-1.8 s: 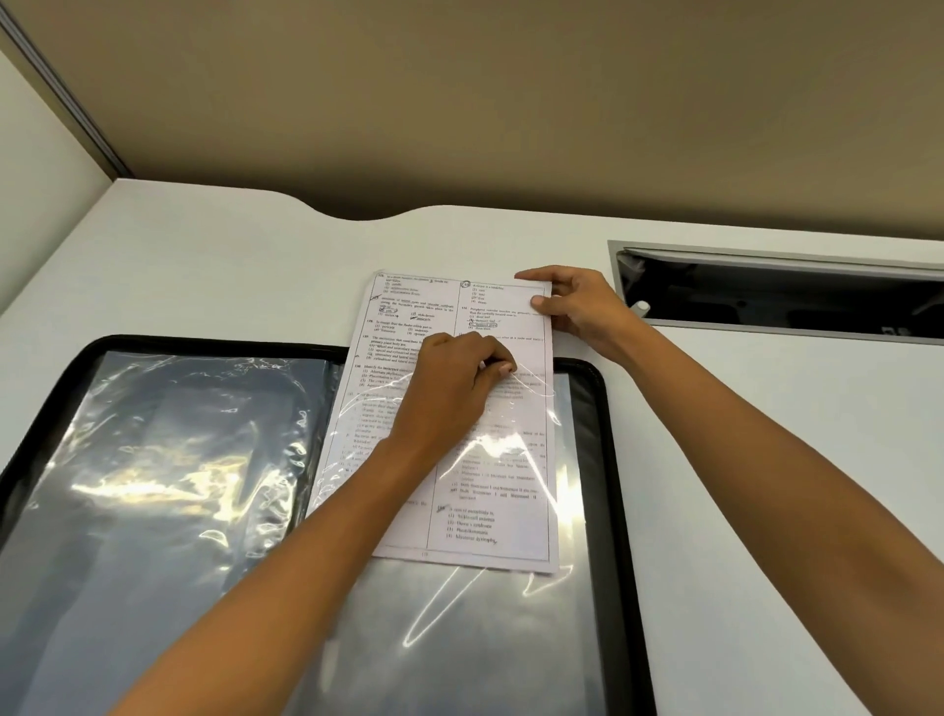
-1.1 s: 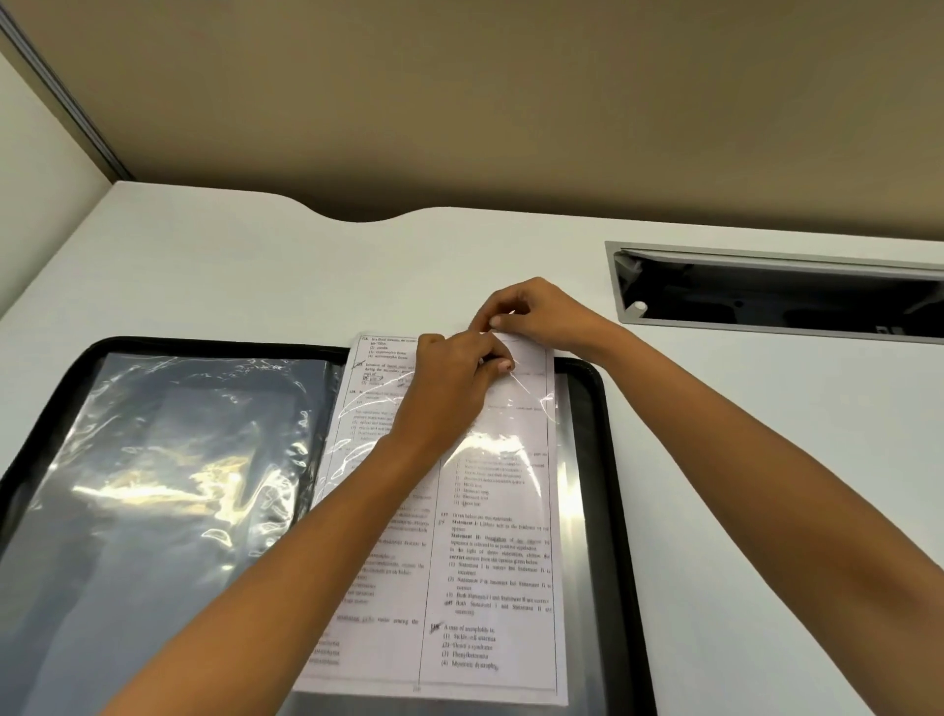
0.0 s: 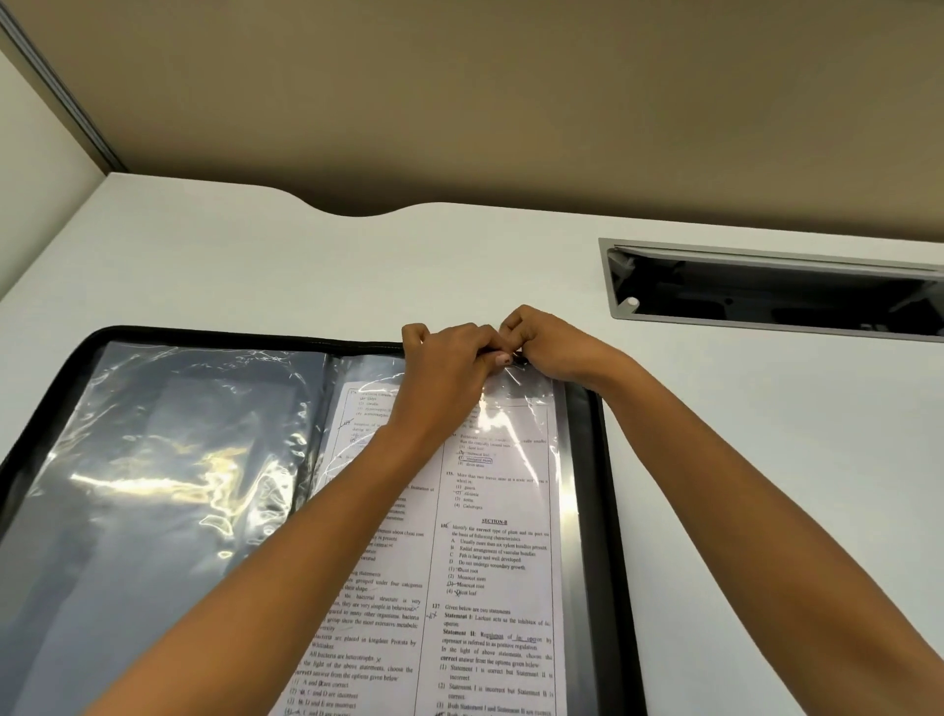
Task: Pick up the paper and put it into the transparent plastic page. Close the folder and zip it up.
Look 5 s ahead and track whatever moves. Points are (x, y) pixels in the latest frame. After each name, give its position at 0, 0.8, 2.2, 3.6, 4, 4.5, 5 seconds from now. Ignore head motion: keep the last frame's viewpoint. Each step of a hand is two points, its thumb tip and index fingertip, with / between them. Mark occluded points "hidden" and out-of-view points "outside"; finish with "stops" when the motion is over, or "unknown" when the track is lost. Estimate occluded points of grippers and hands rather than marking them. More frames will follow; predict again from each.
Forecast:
printed paper sheet: (440, 549) (431, 579) (431, 579) hidden hidden hidden hidden
navy zip folder with clear plastic pages: (301, 539) (301, 539) (295, 547) (468, 625) outside outside (457, 715)
left hand: (502, 342)/(504, 352) (386, 563)/(409, 536) outside outside outside outside outside
right hand: (533, 357)/(510, 373) (611, 590)/(565, 580) outside outside outside outside outside

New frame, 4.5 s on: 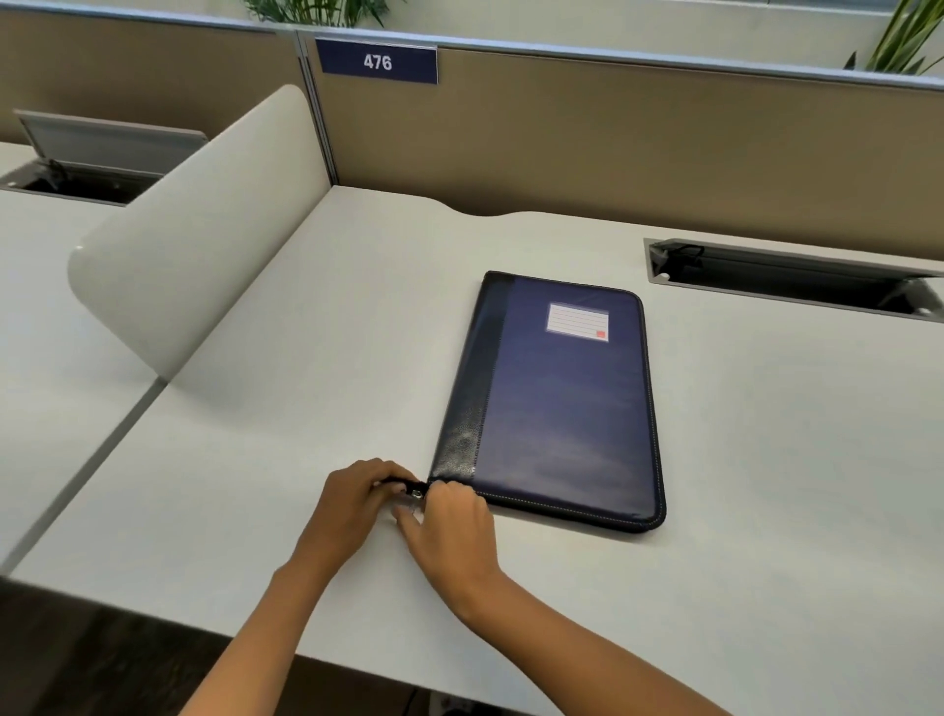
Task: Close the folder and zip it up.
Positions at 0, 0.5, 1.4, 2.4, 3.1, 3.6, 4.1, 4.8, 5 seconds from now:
navy zip folder with clear plastic pages: (555, 396) (551, 395) (554, 392) (555, 392) (551, 391) (548, 391) (537, 407) (535, 418) (532, 421)
left hand: (394, 486)/(417, 486) (391, 483)/(410, 481) (390, 480)/(406, 476) (624, 524)/(636, 489) (631, 515)/(640, 488) (628, 516)/(643, 491) (638, 485)/(638, 482) (609, 295)/(606, 287) (605, 297)/(607, 288)
right hand: (407, 492)/(428, 499) (442, 539)/(443, 524) (649, 566)/(648, 562) (654, 539)/(659, 543) (667, 480)/(668, 478) (655, 385)/(657, 389) (651, 342)/(652, 347) (649, 341)/(648, 343) (646, 323)/(645, 325)

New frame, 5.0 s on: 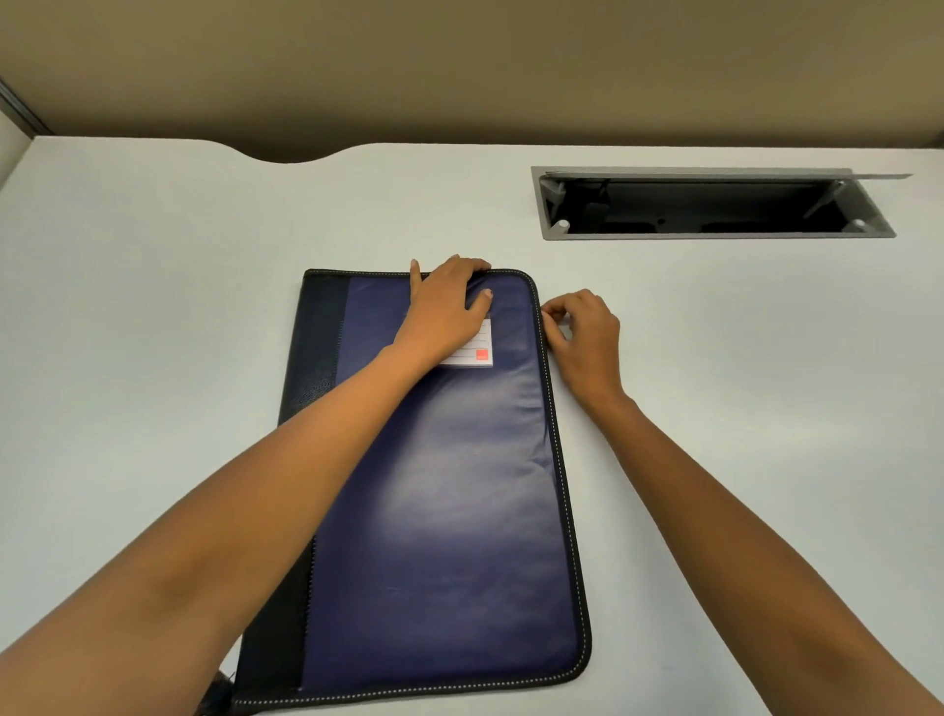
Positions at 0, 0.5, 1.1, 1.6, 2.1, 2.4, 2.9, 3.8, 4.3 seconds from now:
navy zip folder with clear plastic pages: (416, 472) (418, 468) (427, 456) (425, 449) stops
left hand: (483, 286)/(486, 267) (484, 265)/(485, 269) (523, 264)/(490, 255) (495, 252)/(481, 239) (482, 256)/(472, 251) (496, 251)/(486, 250) (469, 257)/(456, 255) (462, 258)/(462, 265) (456, 255)/(459, 264)
right hand: (545, 310)/(544, 313) (527, 267)/(522, 265) (528, 259)/(522, 254) (513, 273)/(521, 280) (510, 268)/(520, 280) (512, 267)/(521, 280) (512, 269)/(522, 280) (490, 251)/(499, 257) (526, 272)/(519, 271)

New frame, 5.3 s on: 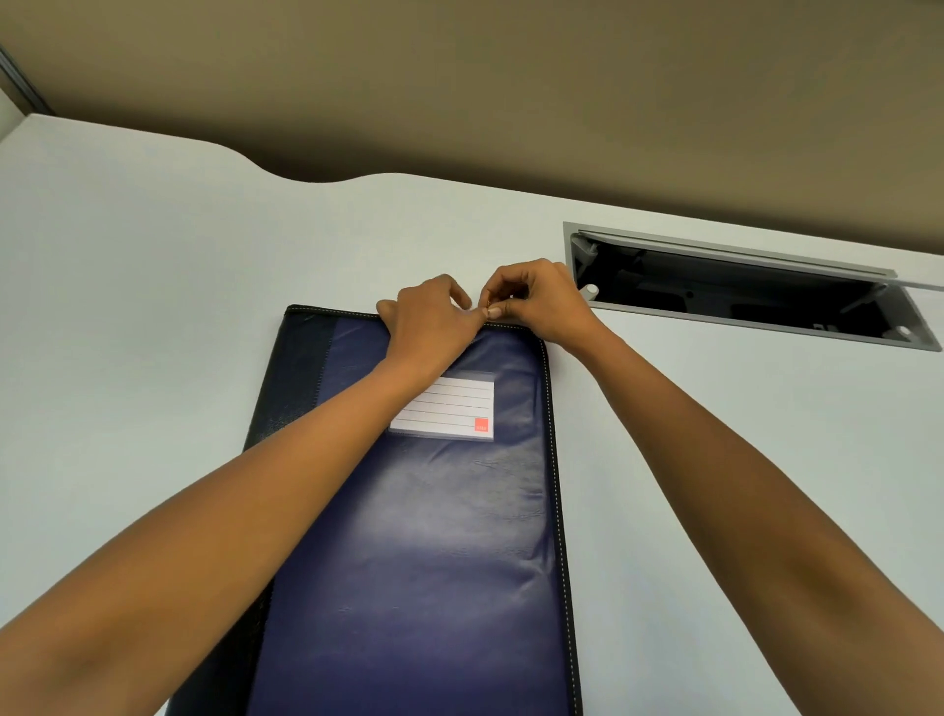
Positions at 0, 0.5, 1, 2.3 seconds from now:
navy zip folder with clear plastic pages: (404, 524) (404, 527) (403, 523) (400, 577)
left hand: (489, 296)/(467, 300) (483, 306)/(467, 315) (336, 285)/(313, 294) (275, 586)/(246, 506)
right hand: (495, 315)/(483, 309) (504, 332)/(509, 324) (513, 335)/(520, 331) (566, 571)/(560, 520)

